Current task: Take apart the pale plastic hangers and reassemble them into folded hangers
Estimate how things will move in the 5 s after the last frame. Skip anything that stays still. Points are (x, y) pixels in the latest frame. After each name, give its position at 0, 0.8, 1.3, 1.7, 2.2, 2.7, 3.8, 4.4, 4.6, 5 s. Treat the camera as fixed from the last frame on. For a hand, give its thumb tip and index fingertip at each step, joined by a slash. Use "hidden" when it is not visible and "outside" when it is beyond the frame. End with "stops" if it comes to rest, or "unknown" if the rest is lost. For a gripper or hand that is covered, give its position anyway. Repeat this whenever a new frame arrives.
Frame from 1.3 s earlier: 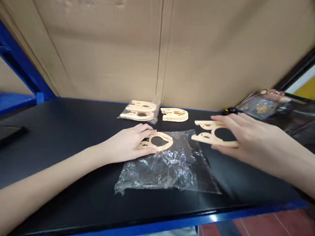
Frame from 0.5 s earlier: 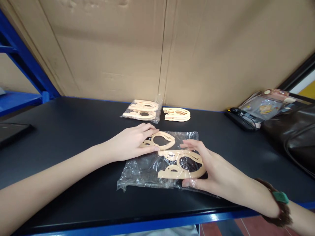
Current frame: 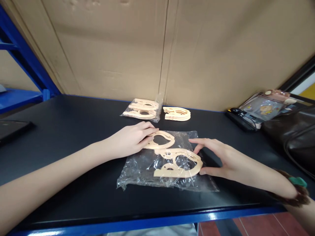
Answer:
clear plastic bag: (165, 163) (162, 168) (161, 165) (170, 162) (178, 155) (179, 157) (179, 156) (175, 157) stops
pale folded plastic hanger: (158, 140) (156, 142) (155, 142) (156, 142) (164, 140) (162, 139) stops
pale folded plastic hanger: (179, 163) (147, 168) (148, 167) (158, 168) (171, 163) (168, 163) stops
pale folded plastic hanger: (177, 111) (177, 111) (177, 111) (177, 111) (177, 111) (177, 111) (218, 129) (204, 140) (197, 139) (183, 137)
left hand: (153, 137)/(159, 132) (151, 135)/(158, 133) (151, 135)/(157, 131) (150, 136)/(157, 132) (145, 134)/(157, 131) (154, 131)/(156, 129) (150, 129)/(153, 130) stops
right hand: (199, 170)/(189, 140) (192, 176)/(174, 141) (189, 142)/(179, 131) (191, 140)/(186, 127) (201, 129)/(197, 119) (193, 115)/(192, 111) (218, 138)/(205, 111) (208, 152)/(191, 123) (200, 151)/(188, 120) (188, 146)/(183, 122)

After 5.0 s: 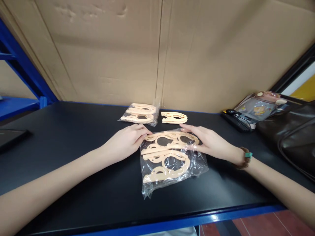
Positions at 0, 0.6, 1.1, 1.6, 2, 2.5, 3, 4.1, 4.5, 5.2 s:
clear plastic bag: (172, 161) (174, 159) (171, 165) (165, 177) (167, 175) (166, 179) (161, 183) (161, 183) (157, 165) (158, 160)
pale folded plastic hanger: (159, 144) (158, 146) (158, 149) (152, 157) (153, 157) (151, 161) (150, 164) hidden hidden hidden
pale folded plastic hanger: (166, 167) (166, 167) (166, 173) (157, 184) (159, 183) (159, 189) (155, 192) (152, 191) (148, 173) (147, 168)
pale folded plastic hanger: (180, 140) (170, 140) (163, 145) (159, 152) (159, 152) (158, 154) (158, 156) (157, 155) (152, 145) (151, 140)
left hand: (147, 134)/(152, 135) (147, 134)/(151, 135) (151, 136)/(156, 138) (156, 144)/(160, 141) (155, 139)/(160, 139) (153, 133)/(157, 138) (162, 155)/(164, 144) (159, 167)/(170, 141) (157, 154)/(164, 134) (156, 145)/(156, 127)
right hand: (186, 149)/(180, 126) (187, 145)/(182, 125) (183, 144)/(180, 126) (186, 145)/(191, 135) (186, 160)/(176, 151) (182, 155)/(177, 151) (180, 164)/(175, 154) (180, 156)/(178, 157) (184, 165)/(181, 156) (176, 124)/(172, 110)

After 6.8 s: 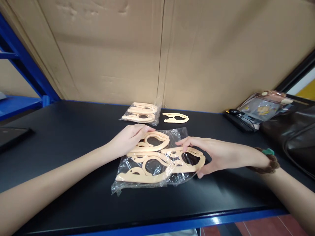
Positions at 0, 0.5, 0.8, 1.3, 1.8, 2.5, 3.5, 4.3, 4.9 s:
clear plastic bag: (158, 161) (159, 161) (159, 161) (159, 162) (157, 165) (154, 171) (153, 169) (146, 170) (156, 166)
pale folded plastic hanger: (147, 168) (147, 168) (147, 168) (147, 168) (147, 168) (136, 176) hidden hidden hidden
pale folded plastic hanger: (151, 142) (151, 142) (151, 142) (152, 142) (151, 143) (151, 143) (150, 143) (144, 144) (150, 143)
pale folded plastic hanger: (184, 159) (183, 160) (181, 159) (183, 159) (176, 158) (172, 162) (145, 171) (132, 175) (147, 173)
left hand: (151, 127)/(155, 132) (151, 127)/(155, 132) (151, 127)/(155, 131) (151, 127)/(155, 132) (152, 128)/(156, 133) (157, 136)/(157, 135) (154, 134)/(153, 134) (151, 136)/(154, 133) (157, 146)/(162, 134)
right hand: (198, 178)/(180, 152) (200, 159)/(184, 143) (200, 168)/(184, 148) (202, 164)/(191, 151) (194, 160)/(189, 150) (193, 166)/(195, 153) (175, 177)/(177, 163) (186, 176)/(183, 176) (189, 143)/(184, 143)

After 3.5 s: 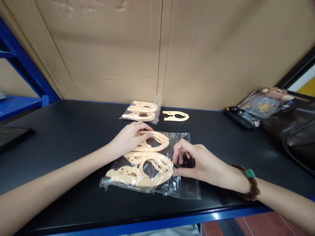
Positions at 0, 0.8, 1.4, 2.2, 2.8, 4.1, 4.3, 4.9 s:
clear plastic bag: (154, 167) (146, 169) (156, 164) stops
pale folded plastic hanger: (145, 169) (132, 173) (147, 172) stops
pale folded plastic hanger: (176, 116) (176, 116) (176, 116) (182, 117) (193, 148) (164, 153) (157, 154) (153, 158)
left hand: (154, 133)/(153, 133) (151, 135)/(154, 132) (157, 144)/(162, 133) (155, 140)/(162, 135) (156, 138)/(160, 134) (156, 139)/(161, 134) (156, 140)/(162, 135) (155, 133)/(160, 132)
right hand: (175, 175)/(177, 161) (186, 174)/(183, 174) (189, 142)/(184, 141) (184, 123)/(182, 109) (203, 157)/(190, 135) (187, 154)/(176, 132) (185, 159)/(173, 134) (184, 152)/(173, 128)

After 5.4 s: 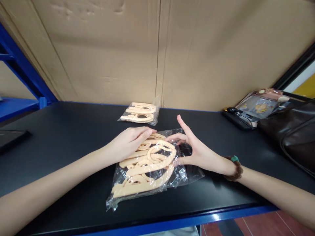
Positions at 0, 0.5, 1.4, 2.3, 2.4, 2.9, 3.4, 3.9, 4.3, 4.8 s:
clear plastic bag: (155, 167) (155, 167) (154, 167) (153, 167) (153, 167) (154, 165) (149, 162) (149, 163) stops
pale folded plastic hanger: (151, 140) (151, 139) (152, 139) (144, 138) stops
pale folded plastic hanger: (152, 158) (149, 158) (145, 163) (149, 162) (149, 161) (153, 160) (149, 149) (148, 149) hidden hidden
left hand: (153, 132)/(158, 134) (154, 131)/(158, 134) (154, 134)/(157, 133) (165, 177)/(173, 154) (165, 178)/(172, 154) (165, 164)/(163, 149) (178, 199)/(180, 180) (173, 183)/(179, 177) (168, 165)/(174, 161) (170, 167)/(170, 163)
right hand: (173, 165)/(179, 115) (172, 160)/(171, 121) (175, 162)/(169, 125) (180, 141)/(177, 125) (181, 141)/(177, 125) (180, 142)/(172, 128) (170, 178)/(158, 141) (175, 171)/(161, 136) (169, 189)/(156, 136) (164, 154)/(151, 134)

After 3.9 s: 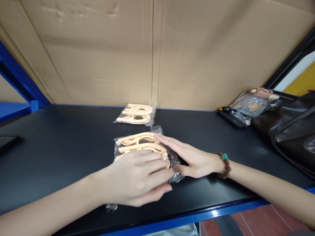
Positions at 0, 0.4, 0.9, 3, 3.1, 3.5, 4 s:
clear plastic bag: (145, 164) (144, 164) (143, 165) (140, 163) (140, 163) (140, 130) (134, 112)
pale folded plastic hanger: (139, 140) (139, 139) (137, 140) (138, 139) (138, 139) (141, 108) hidden
pale folded plastic hanger: hidden hidden hidden (136, 178) (136, 179) (137, 145) hidden
pale folded plastic hanger: (144, 150) hidden hidden (140, 157) (140, 158) (140, 130) hidden
left hand: (169, 183)/(175, 177) (164, 166)/(170, 162) (166, 167)/(166, 163) unknown
right hand: (171, 171)/(157, 137) (166, 189)/(152, 137) (160, 154)/(147, 135) (167, 144)/(159, 133) (166, 145)/(158, 135) (171, 118)/(161, 116) (151, 100)/(148, 104)

